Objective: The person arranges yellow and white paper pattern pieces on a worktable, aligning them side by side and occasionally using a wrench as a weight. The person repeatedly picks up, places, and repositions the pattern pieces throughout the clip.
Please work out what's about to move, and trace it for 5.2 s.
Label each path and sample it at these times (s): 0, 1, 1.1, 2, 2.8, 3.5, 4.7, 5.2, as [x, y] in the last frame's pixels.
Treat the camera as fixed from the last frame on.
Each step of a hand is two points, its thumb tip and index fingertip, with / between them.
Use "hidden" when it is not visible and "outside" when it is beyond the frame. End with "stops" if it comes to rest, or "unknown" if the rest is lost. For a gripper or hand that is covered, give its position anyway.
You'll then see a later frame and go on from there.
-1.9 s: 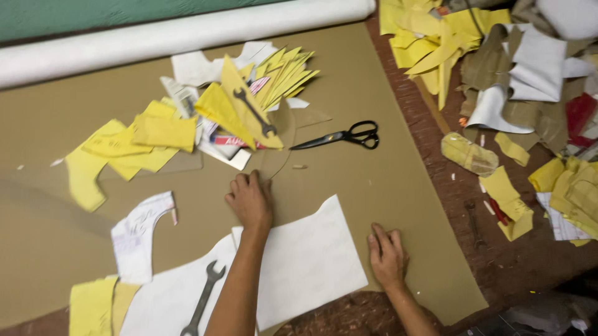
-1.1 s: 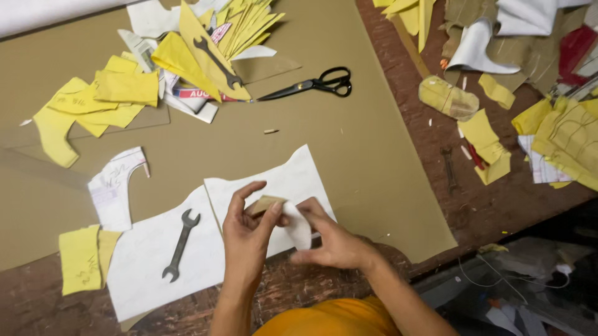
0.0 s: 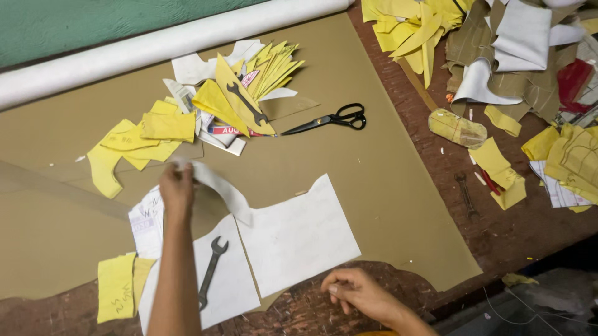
white curved fabric piece: [222, 189] [207, 209] stops
yellow curved pattern piece: [239, 93] [214, 55] [226, 48] [445, 216] [417, 226] [420, 219] stops
small dark wrench: [466, 195] [466, 195] [466, 195] [466, 195] [466, 195] [466, 195] [446, 199] [425, 204]
left hand: [191, 164]/[184, 163] [204, 40]/[202, 17] [220, 41]/[219, 22] [474, 208]/[458, 186] [451, 247]/[431, 219] [455, 249]/[431, 214] [449, 248]/[430, 209] [450, 246]/[429, 208]
right hand: [331, 287]/[326, 291] [336, 255]/[335, 230] [339, 255]/[339, 230] [481, 256]/[482, 221] [456, 265]/[455, 268] [475, 262]/[465, 243] [452, 207]/[457, 202] [434, 206]/[436, 202]

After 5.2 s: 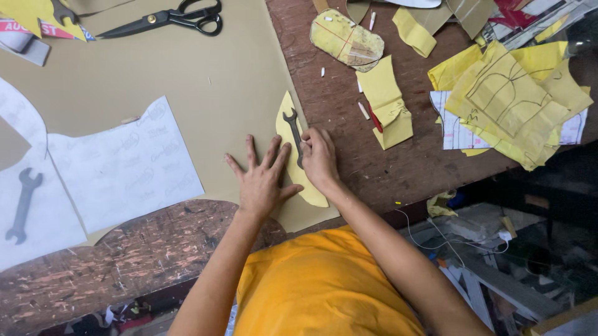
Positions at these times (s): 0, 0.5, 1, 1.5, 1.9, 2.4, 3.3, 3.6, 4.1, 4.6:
small dark wrench: [297, 138] [286, 154] stops
left hand: [302, 190]/[285, 144] [274, 177]/[257, 149] [107, 112]/[104, 106] outside outside outside outside [46, 15]/outside outside outside
right hand: [302, 143]/[305, 138] [338, 157]/[340, 152] [198, 117]/[198, 107] [170, 122]/[160, 106] [162, 121]/[155, 106] [152, 118]/[148, 106] [161, 113]/[158, 101] [162, 115]/[158, 101] [165, 114]/[159, 100] [158, 118]/[155, 106]

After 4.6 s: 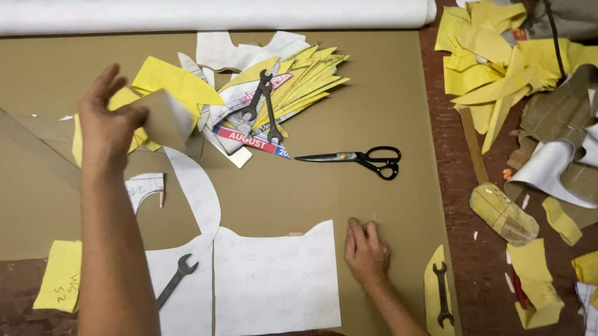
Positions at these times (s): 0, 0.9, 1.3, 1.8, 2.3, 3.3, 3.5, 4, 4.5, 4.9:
white pattern piece with red writing: [191, 67] [191, 67] [191, 67] [191, 67] [173, 75] [413, 318] outside [407, 299] [417, 310] [424, 310]
tan and white fabric piece: [168, 118] [135, 142] [135, 142] [135, 142] hidden hidden hidden hidden hidden hidden
left hand: [143, 117]/[122, 76] [209, 110]/[210, 103] [216, 104]/[211, 92] [186, 118]/[182, 109] [165, 88]/[160, 88] [396, 290]/[397, 273] [411, 321]/[423, 294] [409, 309]/[400, 270] [414, 335]/[412, 290] outside/[416, 293]
right hand: [351, 230]/[352, 219] [349, 229]/[349, 218] [347, 231]/[348, 220] [346, 229]/[345, 218] [347, 230]/[348, 220] outside outside outside/[447, 323] outside outside

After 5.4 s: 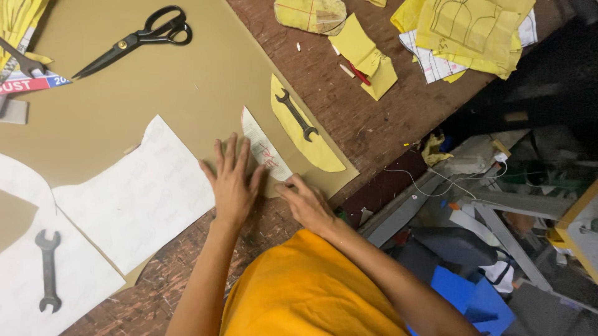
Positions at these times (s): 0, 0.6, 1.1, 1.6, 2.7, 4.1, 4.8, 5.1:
yellow curved pattern piece: [301, 126] [301, 126] [301, 126] [301, 126] [293, 124] [287, 127] stops
white pattern piece with red writing: [263, 147] [265, 146] [261, 145] [261, 150] [264, 153] [251, 125] [247, 137] [260, 127]
left hand: [263, 170]/[246, 143] [289, 215]/[289, 191] [226, 270]/[226, 248] [269, 172]/[252, 145] [273, 177]/[252, 147] [297, 142]/[271, 115] [312, 154]/[279, 122] [315, 152]/[281, 120]
right hand: [289, 198]/[280, 190] [308, 202]/[303, 194] [294, 192]/[282, 176] [301, 194]/[289, 182] [341, 181]/[338, 171] [324, 81]/[312, 67] [262, 72]/[263, 68] [264, 71]/[265, 68]

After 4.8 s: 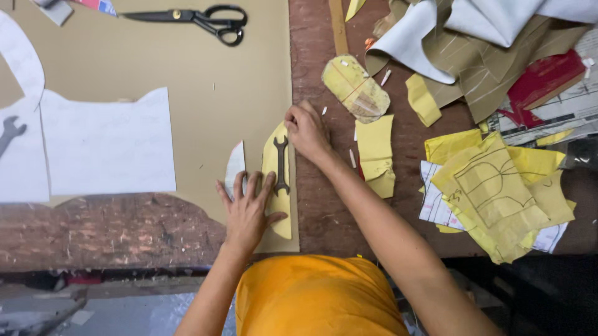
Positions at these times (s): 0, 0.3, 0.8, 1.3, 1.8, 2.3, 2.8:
yellow curved pattern piece: [278, 179] [277, 178] [296, 173] [296, 173] [296, 173] hidden hidden
white pattern piece with red writing: [235, 168] [251, 166] [251, 166] [251, 166] [251, 166] hidden hidden
left hand: [282, 214]/[271, 172] [284, 214]/[272, 172] [292, 216]/[283, 170] [298, 220]/[287, 176] [288, 167]/[288, 147] [289, 60]/[298, 23] [288, 56]/[294, 26]
right hand: [289, 121]/[292, 119] [290, 122]/[293, 120] [299, 119]/[302, 116] [307, 124]/[310, 121] [326, 121]/[325, 116] outside outside

